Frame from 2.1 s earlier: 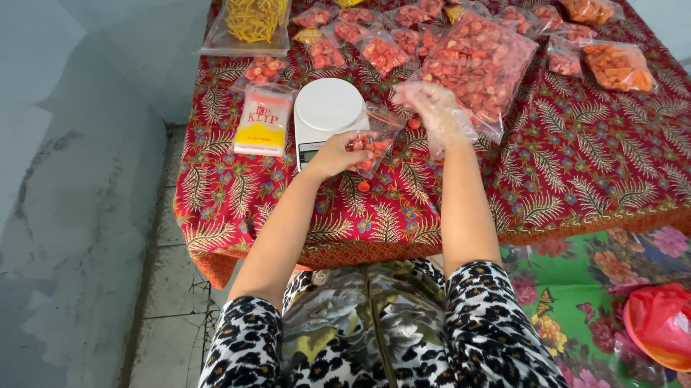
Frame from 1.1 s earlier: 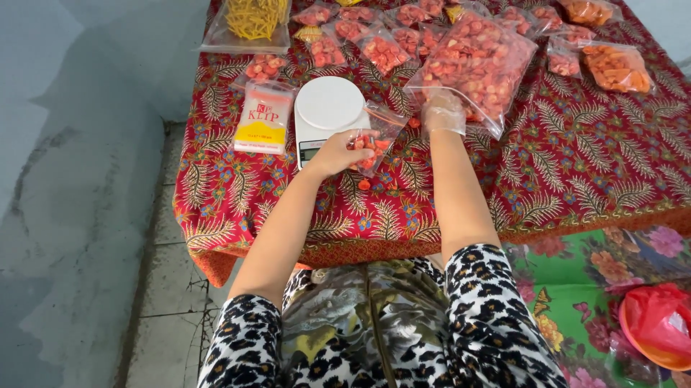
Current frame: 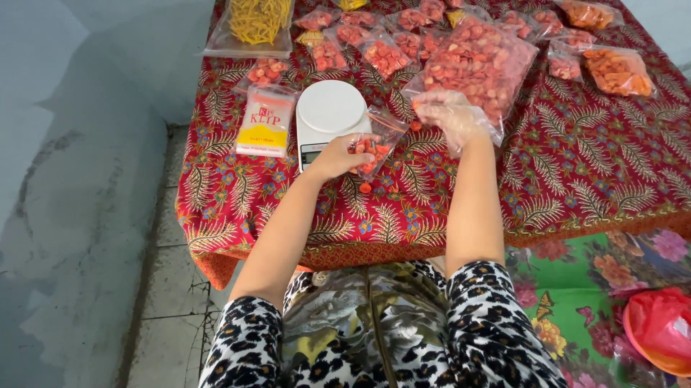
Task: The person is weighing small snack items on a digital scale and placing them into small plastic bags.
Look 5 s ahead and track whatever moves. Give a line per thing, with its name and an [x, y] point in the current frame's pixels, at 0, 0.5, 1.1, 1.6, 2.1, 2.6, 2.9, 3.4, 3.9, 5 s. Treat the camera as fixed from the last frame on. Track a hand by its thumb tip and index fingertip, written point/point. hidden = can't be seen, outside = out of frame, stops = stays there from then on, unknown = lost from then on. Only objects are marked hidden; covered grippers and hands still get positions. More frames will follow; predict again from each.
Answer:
small clear zip bag of red snacks: [375, 144] [375, 146] [374, 149] [374, 149] [336, 111] [341, 113] [343, 113] [345, 115] [347, 116] [370, 136]
handful of red snack pieces: [420, 108] [394, 116] [392, 128] hidden hidden hidden hidden hidden hidden hidden
left hand: [378, 162]/[382, 140] [375, 165]/[380, 142] [373, 166]/[380, 144] [374, 165]/[380, 145] [345, 120]/[337, 110] [350, 123]/[341, 112] [353, 122]/[344, 112] [355, 124]/[347, 113] [354, 126]/[348, 115] [368, 152]/[371, 131]
right hand: [416, 112]/[416, 100] [400, 120]/[393, 109] [401, 127]/[388, 106] [397, 123]/[387, 104] [448, 131]/[443, 126] [428, 107]/[436, 94] [438, 103]/[444, 101] [437, 100]/[439, 104] [440, 98]/[441, 102] [391, 108]/[391, 108]

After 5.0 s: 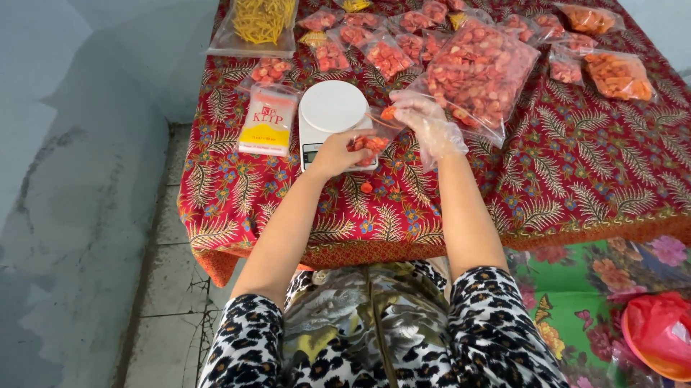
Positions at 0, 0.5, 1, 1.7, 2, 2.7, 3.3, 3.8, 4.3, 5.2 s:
small clear zip bag of red snacks: [373, 138] [329, 108] [330, 111] [332, 109] [334, 111] [375, 150] [375, 153] [362, 127] [340, 108] [345, 109]
handful of red snack pieces: hidden hidden hidden hidden [440, 101] [411, 112] [392, 138] hidden hidden hidden
left hand: [370, 154]/[373, 133] [343, 121]/[333, 113] [336, 119]/[328, 112] [339, 118]/[330, 110] [343, 119]/[333, 111] [371, 162]/[375, 140] [374, 167]/[384, 137] [367, 142]/[360, 118] [352, 126]/[331, 107] [357, 130]/[337, 107]
right hand: [394, 111]/[394, 111] [389, 125]/[404, 105] [435, 121]/[449, 111] [441, 111]/[449, 108] [436, 106]/[436, 95] [420, 113]/[415, 101] [396, 134]/[398, 125] [399, 123]/[406, 110] [424, 121]/[435, 113] [444, 112]/[446, 108]

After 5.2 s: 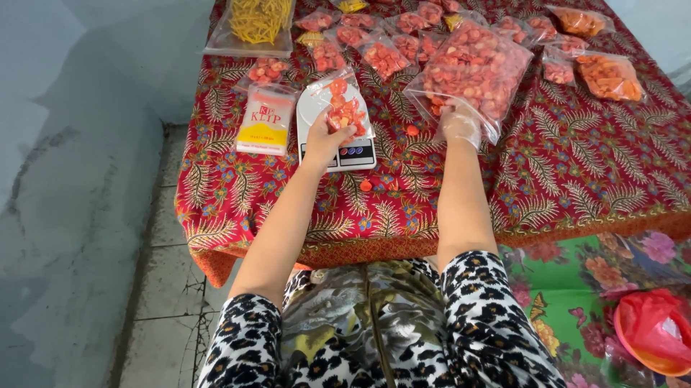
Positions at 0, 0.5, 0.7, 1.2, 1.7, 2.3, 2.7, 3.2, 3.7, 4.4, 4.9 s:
small clear zip bag of red snacks: [342, 109] [344, 109] [345, 110] [347, 110] [347, 112] [348, 114] [350, 114] [366, 121] [362, 120] [369, 130] [375, 136]
handful of red snack pieces: hidden hidden hidden hidden hidden hidden hidden hidden hidden [422, 115] [389, 115]
left hand: [355, 129]/[334, 107] [356, 130]/[335, 108] [355, 130]/[336, 109] [357, 132]/[342, 112] [359, 133]/[343, 113] [359, 134]/[344, 114] [359, 135]/[345, 114] [365, 144]/[358, 123] [362, 141]/[359, 122] [365, 151]/[362, 131] [367, 157]/[371, 136]
right hand: [441, 111]/[442, 108] [438, 106]/[439, 104] [439, 106]/[443, 107] [443, 108]/[444, 109] [447, 107]/[448, 109] [448, 122]/[447, 116] [438, 120]/[441, 115] [437, 115]/[446, 114] [447, 118]/[453, 123] [416, 114]/[419, 110] [394, 115]/[392, 109]

